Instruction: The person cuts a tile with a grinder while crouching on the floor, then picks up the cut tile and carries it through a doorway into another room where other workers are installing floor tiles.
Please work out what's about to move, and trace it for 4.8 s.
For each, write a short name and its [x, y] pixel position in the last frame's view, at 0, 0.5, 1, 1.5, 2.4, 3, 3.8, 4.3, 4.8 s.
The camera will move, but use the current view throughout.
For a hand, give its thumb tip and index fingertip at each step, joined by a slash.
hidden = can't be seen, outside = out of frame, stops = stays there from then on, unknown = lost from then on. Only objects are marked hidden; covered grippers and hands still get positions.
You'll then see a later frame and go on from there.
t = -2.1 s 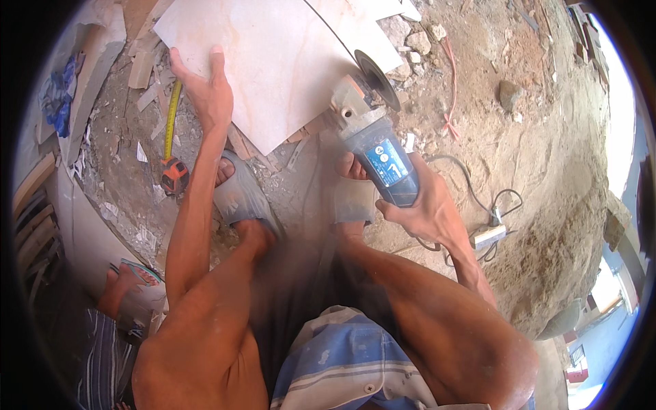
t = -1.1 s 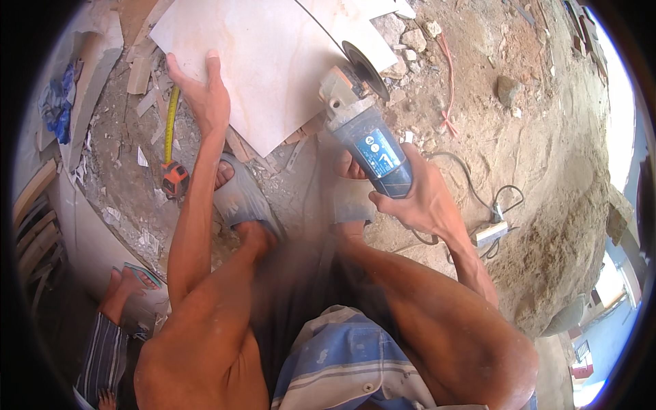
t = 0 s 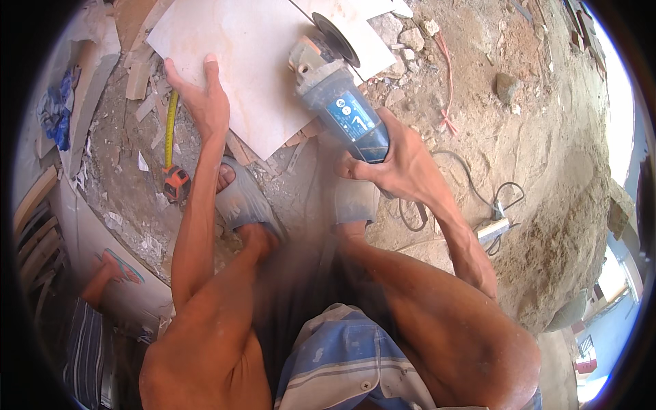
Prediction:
blue angle grinder: [340, 98] [351, 109] [364, 126] [371, 138] [362, 124] [349, 105] [353, 110] [356, 114] [366, 121]
right hand: [354, 166]/[371, 131] [359, 172]/[377, 142] [376, 190]/[385, 153] [382, 201]/[393, 162] [373, 184]/[383, 148] [359, 170]/[375, 135] [362, 173]/[375, 138] [364, 175]/[377, 145] [372, 187]/[379, 146]

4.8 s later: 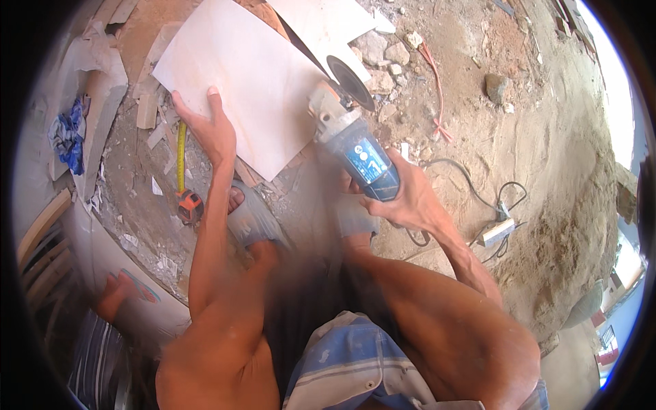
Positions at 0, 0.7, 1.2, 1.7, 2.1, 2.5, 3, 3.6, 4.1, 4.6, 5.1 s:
blue angle grinder: [356, 140] [392, 79] [445, 78] [461, 84] [463, 89] [459, 86] [462, 62] stops
narrow cream tile strip: [320, 23] [320, 23] [320, 23] [320, 23] [320, 23] [320, 23] [318, 15] outside outside outside outside
left hand: [215, 88]/[175, 93] [373, 115]/[379, 109] [238, 198]/[271, 182] outside/[210, 404] outside/[198, 393] [191, 187]/[205, 165] [193, 138]/[203, 125] [205, 123]/[200, 119] [208, 111]/[210, 109] [190, 154]/[179, 149] [213, 201]/[187, 201]
right hand: [369, 200]/[374, 161] [361, 166]/[390, 131] [413, 122]/[445, 117] [439, 117]/[468, 116] [444, 122]/[474, 118] [445, 124]/[477, 124] [320, 33]/[367, 6] [320, 34]/[347, 13] outside outside [301, 50]/[323, 45]

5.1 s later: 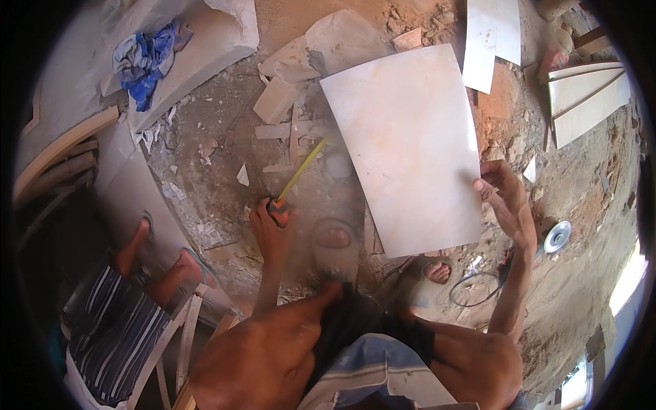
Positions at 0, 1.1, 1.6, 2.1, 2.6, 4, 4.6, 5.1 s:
large cream tile piece: [412, 152] [514, 211] [523, 389] hidden hidden [66, 314] [60, 290] [69, 279]
orange and black tape measure: [279, 212] [283, 198] [413, 181] outside hidden hidden hidden hidden
left hand: [295, 213]/[266, 199] [302, 196]/[277, 180] [438, 205]/[397, 160] outside [135, 409]/[127, 401] [61, 321]/[65, 319] [113, 290]/[119, 291] [106, 278]/[110, 275]
right hand: [476, 174]/[485, 165] [549, 304]/[564, 287] outside/[536, 408] unknown

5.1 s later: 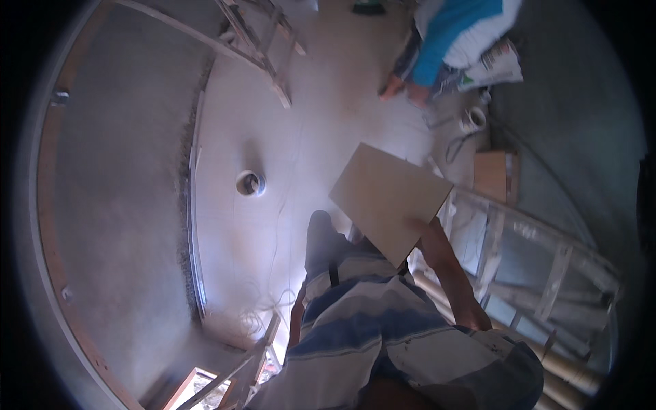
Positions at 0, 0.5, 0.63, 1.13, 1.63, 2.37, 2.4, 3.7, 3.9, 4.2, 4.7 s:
large cream tile piece: [391, 201] [341, 20] [359, 2] outside outside outside outside outside outside outside outside
left hand: [303, 270]/[302, 268] [242, 133]/[247, 129] [238, 95]/[239, 94] [289, 49]/[288, 54] outside outside/[236, 12] [241, 1]/[238, 11] outside outside outside outside
right hand: [406, 223]/[404, 207] [376, 65]/[377, 70] [382, 42]/[383, 49] outside outside outside outside outside outside outside outside

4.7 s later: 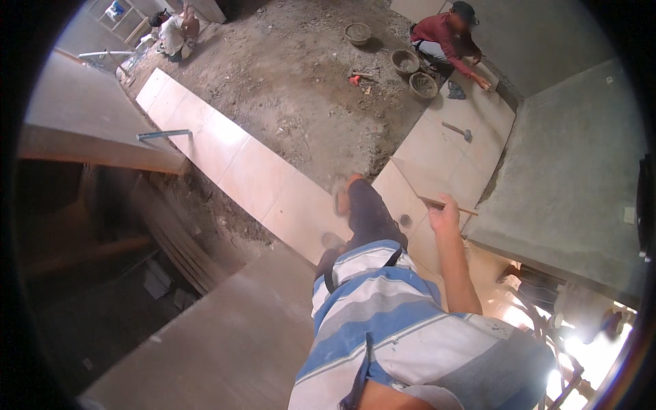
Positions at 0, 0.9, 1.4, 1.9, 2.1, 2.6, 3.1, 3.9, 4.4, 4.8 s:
large cream tile piece: [430, 188] [434, 53] [436, 39] [442, 36] [446, 46] [464, 66] [487, 52] stops
left hand: [288, 283]/[286, 279] [274, 101]/[274, 105] [289, 29]/[289, 33] [358, 29]/[353, 33] [377, 24]/[370, 30] [385, 27]/[379, 30] [383, 29]/[379, 31] [346, 9]/[345, 13] outside/[353, 3] outside
right hand: [437, 190]/[435, 186] [433, 75]/[433, 80] [442, 57]/[441, 63] [451, 54]/[449, 55] [458, 64]/[454, 63] [472, 81]/[469, 80] [483, 61]/[477, 64] [346, 76]/[342, 83] [306, 67]/[303, 71] [286, 64]/[284, 67]

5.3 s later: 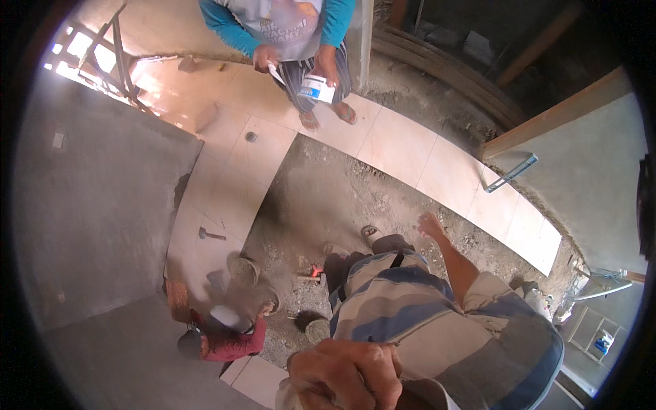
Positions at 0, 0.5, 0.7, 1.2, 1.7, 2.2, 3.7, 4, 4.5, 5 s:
left hand: outside outside outside [208, 392]/[230, 401] [249, 370]/[266, 368] [323, 332]/[333, 326] [402, 242]/[395, 234] [396, 240]/[387, 238] [383, 228]/[379, 229] [337, 201]/[334, 198]
right hand: [425, 219]/[426, 219] [400, 256]/[401, 256] [401, 236]/[403, 233] [368, 221]/[369, 216] [375, 257]/[378, 254] [381, 267]/[384, 266] [416, 230]/[416, 232] [430, 219]/[429, 221] [371, 176]/[370, 171] [271, 88]/[270, 79]

